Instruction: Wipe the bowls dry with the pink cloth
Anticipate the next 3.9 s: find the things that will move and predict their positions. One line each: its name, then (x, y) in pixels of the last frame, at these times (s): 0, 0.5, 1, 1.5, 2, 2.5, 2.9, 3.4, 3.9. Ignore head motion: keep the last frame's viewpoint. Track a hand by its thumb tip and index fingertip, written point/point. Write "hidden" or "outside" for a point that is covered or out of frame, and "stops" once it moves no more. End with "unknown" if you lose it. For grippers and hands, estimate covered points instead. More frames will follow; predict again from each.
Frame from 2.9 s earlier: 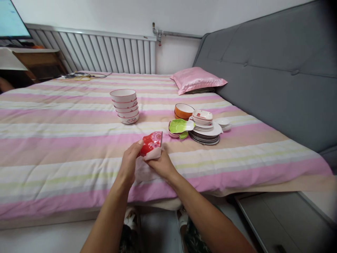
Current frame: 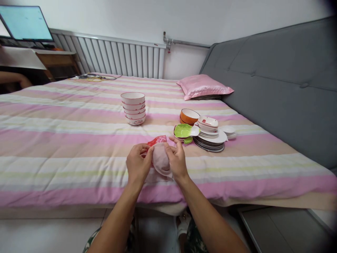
red floral bowl: (157, 146) (156, 146) (158, 148) (162, 150) (162, 150) (162, 152) (161, 151) (159, 149) (158, 148)
pink cloth: (161, 159) (159, 159) (162, 158) (169, 156) (169, 157) (170, 157) (168, 156) (167, 156) (166, 155)
left hand: (152, 147)/(150, 149) (150, 147)/(148, 149) (152, 147)/(150, 147) (158, 164)/(153, 140) (158, 165)/(157, 143) (158, 166)/(159, 143) (159, 166)/(156, 142) (159, 164)/(152, 141) (159, 162)/(150, 140)
right hand: (166, 143)/(168, 138) (161, 146)/(157, 148) (160, 146)/(158, 149) (168, 144)/(167, 148) (169, 143)/(167, 149) (171, 141)/(168, 149) (169, 141)/(169, 150) (166, 144)/(164, 149) (164, 145)/(162, 148)

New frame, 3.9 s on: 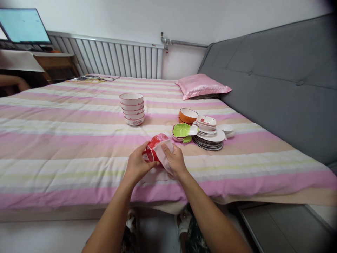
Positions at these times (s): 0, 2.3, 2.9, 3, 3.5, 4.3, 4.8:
red floral bowl: (156, 148) (152, 143) (151, 143) (152, 143) (152, 144) (157, 146) (159, 147)
right hand: (162, 145)/(161, 148) (163, 148)/(162, 145) (161, 152)/(162, 150) (161, 152)/(162, 150) (161, 153)/(162, 151) (160, 153)/(162, 149) (160, 149)/(168, 144)

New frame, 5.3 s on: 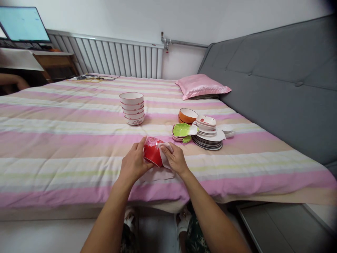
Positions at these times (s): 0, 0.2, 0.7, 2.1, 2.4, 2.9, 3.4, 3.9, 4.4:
red floral bowl: (154, 151) (154, 153) (156, 153) (155, 148) (155, 148) (153, 147) (147, 145) (147, 144) (154, 147)
pink cloth: (165, 153) (166, 155) (174, 152) (173, 141) (172, 143) (172, 143) (159, 143) (166, 148) (171, 139)
left hand: (153, 163)/(145, 137) (154, 162)/(152, 136) (155, 161)/(150, 140) (162, 158)/(144, 143) (162, 156)/(143, 145) (159, 155)/(140, 146) (152, 152)/(137, 145) (152, 148)/(138, 147) (160, 154)/(141, 142)
right hand: (161, 146)/(167, 155) (164, 144)/(168, 155) (180, 138)/(173, 148) (169, 145)/(167, 134) (172, 142)/(169, 134) (171, 142)/(166, 137) (156, 152)/(148, 143) (167, 145)/(161, 142) (170, 141)/(163, 136)

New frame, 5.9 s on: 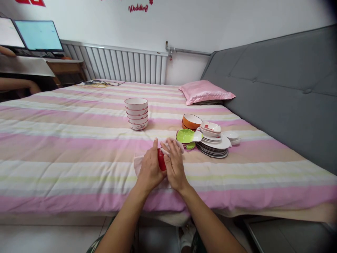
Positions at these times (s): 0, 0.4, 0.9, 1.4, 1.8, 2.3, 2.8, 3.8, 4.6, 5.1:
red floral bowl: (162, 159) (164, 155) (163, 158) (160, 157) (162, 154) (156, 151) (153, 150) (156, 151) (158, 154) (161, 156)
pink cloth: (174, 147) (178, 145) (176, 147) (173, 147) (176, 148) (174, 148) (163, 152) (169, 158) (173, 163) (172, 164)
left hand: (165, 164)/(158, 139) (164, 169)/(152, 147) (164, 166)/(157, 145) (163, 163)/(156, 145) (161, 165)/(152, 145) (158, 163)/(147, 145) (156, 163)/(147, 146) (159, 164)/(150, 148) (156, 166)/(149, 152) (145, 161)/(153, 146)
right hand: (165, 155)/(161, 143) (177, 146)/(173, 137) (170, 153)/(166, 140) (166, 153)/(163, 139) (176, 145)/(173, 137) (168, 152)/(172, 139) (159, 162)/(156, 151) (167, 153)/(168, 153) (173, 152)/(174, 154) (176, 148)/(174, 150)

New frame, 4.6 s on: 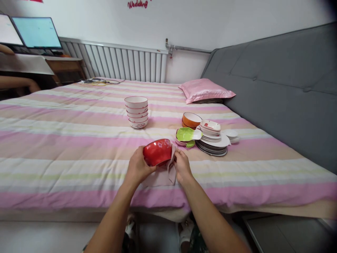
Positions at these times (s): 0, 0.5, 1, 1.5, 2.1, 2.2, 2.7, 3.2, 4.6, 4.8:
red floral bowl: (157, 152) (160, 153) (156, 156) (156, 156) (147, 149) (148, 150) (155, 153) (152, 149) (150, 157) (151, 157)
pink cloth: (172, 160) (172, 162) (172, 165) (172, 165) (174, 154) (176, 154) (173, 152) (164, 152) hidden (167, 154)
left hand: (156, 164)/(149, 150) (145, 159)/(153, 144) (144, 167)/(138, 144) (150, 170)/(149, 169) (142, 145)/(143, 141) (140, 147)/(143, 142) (146, 151)/(148, 148) (151, 151)/(156, 146) (140, 153)/(144, 149) (140, 152)/(143, 149)
right hand: (173, 149)/(173, 152) (175, 146)/(174, 148) (169, 154)/(172, 149) (172, 147)/(174, 150) (182, 143)/(182, 143) (183, 143)/(183, 143) (181, 142)/(177, 141) (154, 159)/(151, 147) unknown

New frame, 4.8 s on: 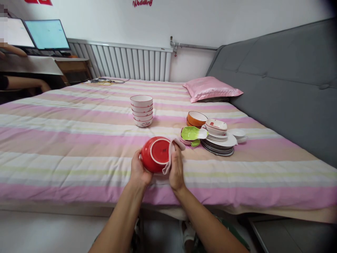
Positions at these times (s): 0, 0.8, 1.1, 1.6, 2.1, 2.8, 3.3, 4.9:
red floral bowl: (156, 155) (157, 159) (157, 160) (156, 158) (149, 154) (150, 152) (149, 153) (145, 154)
pink cloth: (173, 152) (173, 162) (173, 165) (170, 160) (164, 156) (175, 154) (167, 156) (160, 156)
left hand: (146, 150)/(149, 147) (148, 148)/(151, 148) (148, 149)/(150, 149) (147, 148)/(149, 147) (138, 147)/(140, 144) (136, 146)/(137, 144) (139, 147)/(141, 146) (137, 149)/(141, 147)
right hand: (176, 153)/(174, 141) (177, 147)/(169, 141) (175, 146)/(168, 140) (175, 151)/(170, 140) (167, 152)/(166, 140) (185, 146)/(177, 149) (157, 162)/(155, 146) (153, 164)/(151, 151)

